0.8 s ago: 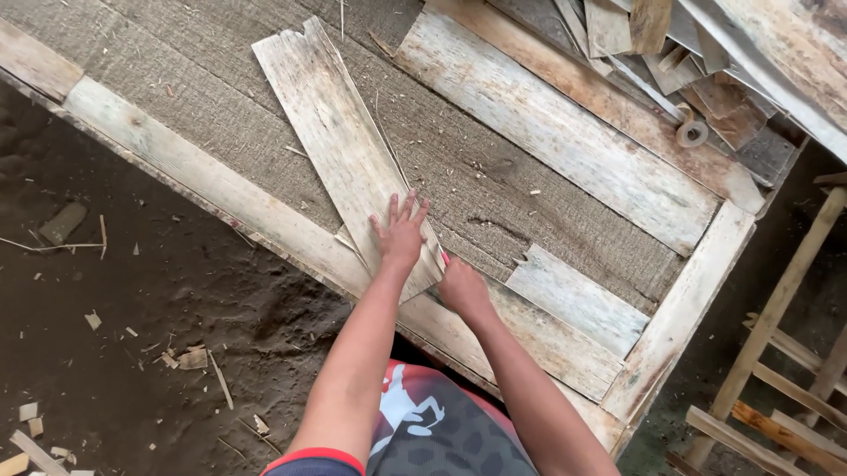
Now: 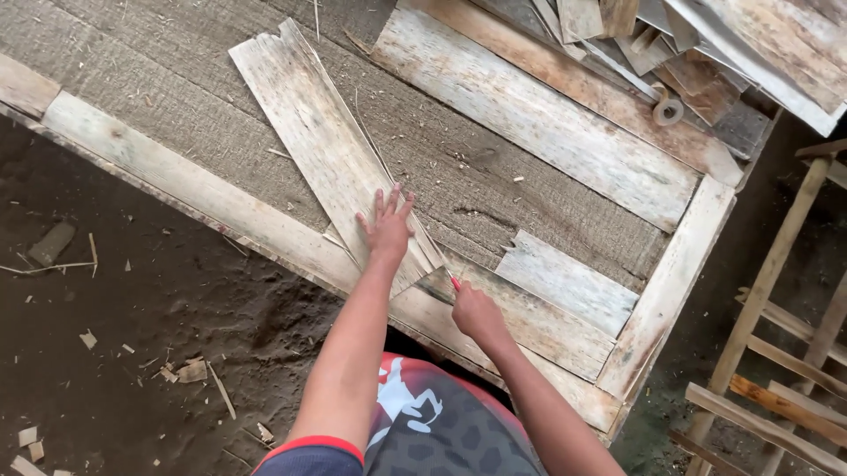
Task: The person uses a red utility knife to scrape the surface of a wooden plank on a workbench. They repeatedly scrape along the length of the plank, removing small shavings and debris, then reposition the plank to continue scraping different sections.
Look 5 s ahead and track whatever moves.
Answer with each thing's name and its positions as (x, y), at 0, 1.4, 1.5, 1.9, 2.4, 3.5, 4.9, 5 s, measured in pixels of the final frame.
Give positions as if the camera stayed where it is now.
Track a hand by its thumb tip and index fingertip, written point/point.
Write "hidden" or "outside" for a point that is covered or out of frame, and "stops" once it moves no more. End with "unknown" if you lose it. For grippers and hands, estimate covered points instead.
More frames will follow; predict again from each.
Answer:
red utility knife: (455, 282) (404, 172) (405, 171) (455, 52) (499, 158) (513, 224) (604, 228) (617, 242)
wide pale plank with a brown-stained ragged end: (336, 161) (335, 171) (333, 169) (338, 171) (348, 137) (364, 151) (435, 150) (454, 161)
long thin wood sliver: (375, 148) (371, 144) (371, 145) (442, 64) outside stops
left hand: (409, 235)/(410, 197) (331, 181)/(343, 162) (331, 166)/(342, 148) (343, 153)/(360, 128) (352, 108)/(346, 113) (382, 145)/(389, 117) (478, 114)/(462, 135) (505, 127)/(484, 147)
right hand: (458, 296)/(462, 303) (390, 194)/(397, 186) (394, 193)/(400, 186) (423, 48)/(443, 45) (487, 143)/(488, 150) (498, 211)/(507, 213) (588, 208)/(590, 214) (594, 228)/(603, 232)

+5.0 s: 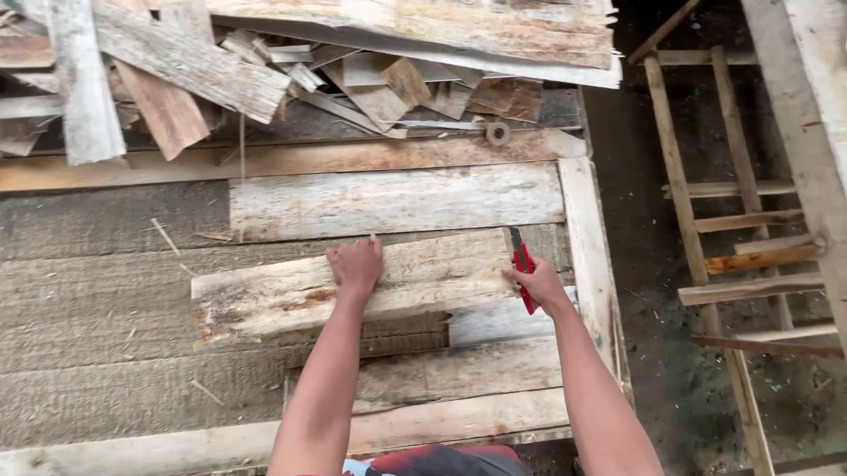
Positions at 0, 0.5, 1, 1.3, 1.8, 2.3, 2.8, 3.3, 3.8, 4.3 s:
red utility knife: (524, 270) (585, 275) (575, 264) (586, 257) (578, 256) (553, 252) (552, 239) (567, 196) (569, 188) (574, 193)
wide pale plank with a brown-stained ragged end: (355, 287) (424, 271) (426, 266) (434, 263) stops
left hand: (376, 239)/(372, 259) (444, 298)/(446, 256) (445, 301)/(452, 270) (453, 296)/(461, 274) (455, 301)/(461, 291) (455, 294)/(458, 272) (417, 266)/(404, 243) (399, 234)/(385, 211) stops
right hand: (498, 271)/(510, 265) (566, 276)/(570, 272) (562, 269)/(563, 262) (574, 263)/(575, 256) (565, 270)/(571, 263) (542, 268)/(550, 240) (542, 254)/(555, 232) (552, 204)/(566, 197) (557, 197)/(561, 199) (561, 195)/(564, 201)

